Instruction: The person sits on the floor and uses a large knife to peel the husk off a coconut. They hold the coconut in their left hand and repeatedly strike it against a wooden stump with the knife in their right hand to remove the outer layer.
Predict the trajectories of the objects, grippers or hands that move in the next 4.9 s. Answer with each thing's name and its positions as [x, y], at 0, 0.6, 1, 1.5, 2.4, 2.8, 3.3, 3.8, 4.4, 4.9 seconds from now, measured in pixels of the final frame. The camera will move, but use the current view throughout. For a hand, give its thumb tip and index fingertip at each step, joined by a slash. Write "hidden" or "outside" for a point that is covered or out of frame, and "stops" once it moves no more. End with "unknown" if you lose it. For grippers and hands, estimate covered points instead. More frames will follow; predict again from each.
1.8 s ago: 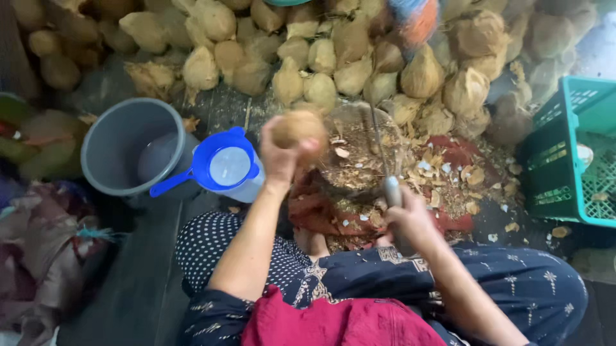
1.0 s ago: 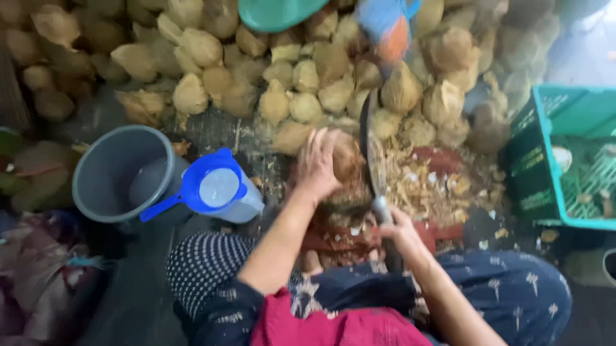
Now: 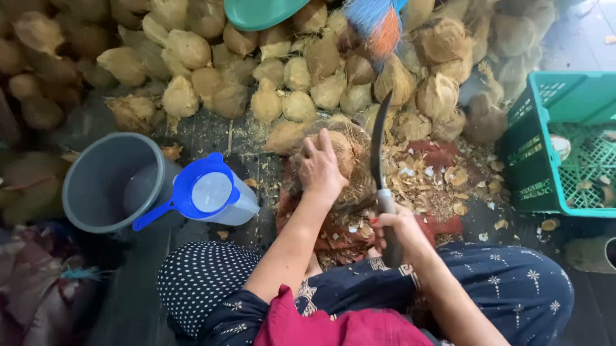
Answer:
large curved knife: [379, 179] [378, 181] [387, 161] [406, 151] [387, 155] [352, 186] [362, 180] [352, 184] [441, 153] [384, 161]
left hand: [341, 183]/[321, 135] [343, 175]/[333, 126] [333, 181]/[329, 130] [334, 178]/[335, 131] [328, 182]/[331, 136] [329, 180]/[327, 134] [330, 169]/[336, 138] [334, 171]/[329, 141] [330, 179]/[326, 134] [331, 181]/[325, 140]
right hand: [371, 223]/[376, 220] [371, 226]/[372, 222] [377, 229]/[376, 214] [386, 214]/[392, 206] [375, 225]/[379, 221] [348, 229]/[351, 225] [354, 231]/[358, 230] [344, 231]/[350, 232] [377, 210]/[387, 205] [363, 205]/[371, 214]

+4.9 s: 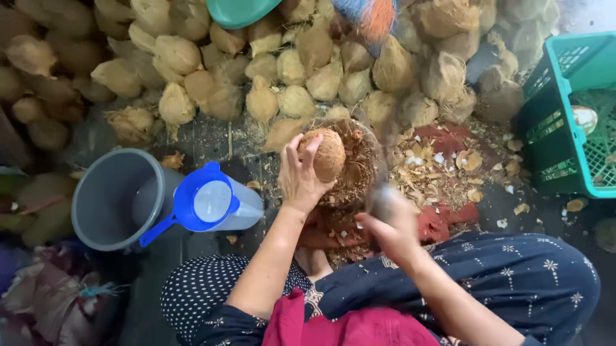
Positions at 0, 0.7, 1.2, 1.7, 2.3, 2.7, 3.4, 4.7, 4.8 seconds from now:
large curved knife: [382, 159] [359, 179] [358, 186] [357, 183] [358, 184] [385, 167] [364, 181] [366, 184] [373, 159]
left hand: [332, 178]/[319, 138] [335, 182]/[318, 139] [335, 180]/[315, 139] [338, 187]/[317, 134] [344, 188]/[317, 139] [342, 189]/[322, 137] [342, 187]/[319, 138] [351, 186]/[309, 135] [349, 194]/[317, 134]
right hand: [362, 208]/[372, 216] [352, 230]/[358, 221] [355, 241]/[359, 229] [351, 232]/[362, 235] [357, 233]/[357, 214] [362, 222]/[372, 214] [359, 232]/[362, 222] [358, 236]/[364, 225] [365, 234]/[367, 209]

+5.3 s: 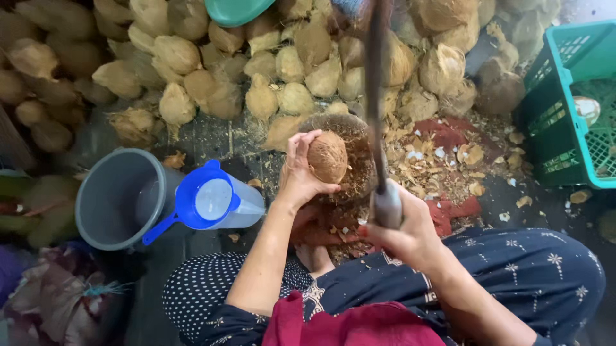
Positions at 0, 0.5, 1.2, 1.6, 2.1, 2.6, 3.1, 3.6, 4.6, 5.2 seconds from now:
round brown coconut: [326, 158] [324, 157] [333, 153] [330, 153] [330, 151] [322, 152] [326, 148] [327, 155] [328, 148] [328, 145]
large curved knife: [377, 144] [378, 154] [422, 142] [375, 161] [390, 149] [362, 185] [362, 181] [368, 180] [389, 169] [445, 142]
left hand: [338, 194]/[319, 134] [350, 185]/[312, 128] [333, 181]/[333, 134] [333, 181]/[327, 128] [336, 177]/[322, 127] [343, 178]/[307, 125] [335, 176]/[321, 123] [330, 180]/[326, 131] [330, 177]/[322, 127] [341, 171]/[317, 121]
right hand: [361, 230]/[372, 215] [353, 229]/[364, 215] [381, 230]/[389, 223] [367, 230]/[373, 223] [373, 232]/[382, 227] [359, 229]/[365, 228] [358, 229]/[359, 225] [361, 221]/[366, 216] [350, 224]/[358, 228] [377, 216]/[391, 210]

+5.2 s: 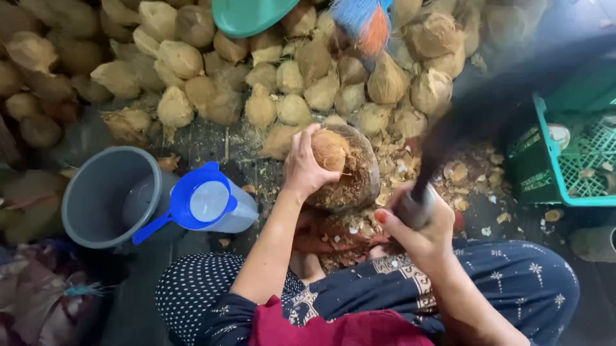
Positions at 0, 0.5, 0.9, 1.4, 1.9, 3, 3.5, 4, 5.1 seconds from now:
round brown coconut: [327, 152] [325, 156] [326, 157] [327, 161] [323, 162] [331, 166] [332, 163] [327, 160] [327, 160]
large curved knife: [438, 149] [449, 159] [370, 161] [370, 166] [357, 188] [394, 180] [437, 157] [372, 169] [369, 170]
left hand: [338, 177]/[318, 128] [336, 180]/[319, 134] [331, 182]/[324, 141] [336, 191]/[328, 144] [336, 182]/[319, 147] [336, 189]/[331, 144] [336, 186]/[334, 146] [338, 187]/[320, 145] [334, 193]/[318, 140]
right hand: [375, 215]/[388, 209] [376, 205]/[390, 203] [359, 219]/[366, 213] [357, 230]/[361, 222] [351, 234]/[357, 228] [364, 224]/[371, 226] [368, 217]/[376, 219] [358, 228]/[365, 218] [361, 229]/[367, 222]

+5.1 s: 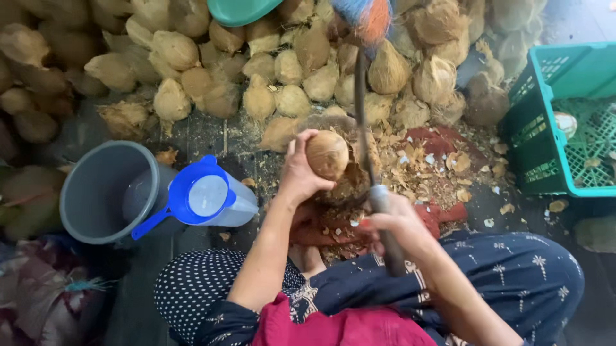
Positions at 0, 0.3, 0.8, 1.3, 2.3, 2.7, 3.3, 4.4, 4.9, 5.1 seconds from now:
round brown coconut: [326, 155] [326, 157] [313, 160] [318, 157] [318, 156] [315, 160] [314, 159] [327, 161] stops
large curved knife: [369, 165] [356, 191] [356, 201] [407, 159] [385, 197] [385, 197] [416, 191] [389, 159] [379, 166] [358, 167]
clump of coconut husk fibers: [361, 154] [361, 154] [361, 154] [361, 154] [377, 117] hidden hidden hidden hidden hidden
left hand: [334, 188]/[316, 134] [336, 185]/[316, 132] [329, 181]/[299, 134] [333, 182]/[304, 136] [336, 182]/[306, 137] [332, 185]/[302, 140] [333, 185]/[300, 139] [341, 191]/[321, 139] stops
right hand: [361, 225]/[367, 218] [346, 233]/[355, 239] [359, 241]/[361, 239] [396, 195]/[407, 185] [400, 94]/[401, 92] [334, 112]/[341, 87] [408, 213]/[428, 204] [366, 209]/[376, 211] [358, 215]/[365, 205] [360, 234]/[359, 216]

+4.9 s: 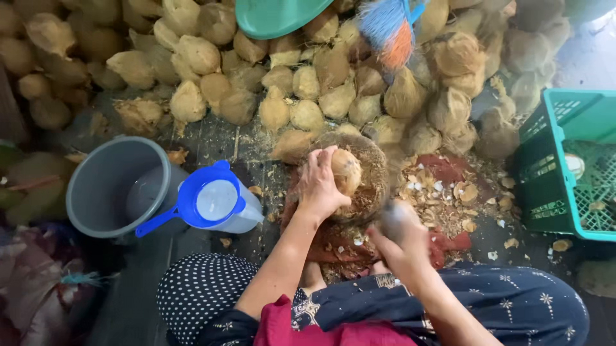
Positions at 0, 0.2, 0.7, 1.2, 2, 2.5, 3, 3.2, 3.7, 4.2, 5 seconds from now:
large curved knife: [399, 183] [379, 181] [385, 175] [385, 182] [363, 198] [361, 196] [365, 187] [430, 184] [383, 189] [367, 190] [408, 187]
right hand: [371, 229]/[379, 220] [373, 249]/[373, 230] [369, 249]/[370, 220] [363, 250]/[374, 234] [363, 253]/[360, 238] [360, 249]/[358, 232] [362, 251]/[366, 235] [367, 234]/[379, 238] [360, 233]/[368, 223] [355, 244]/[359, 232] [361, 230]/[372, 226]

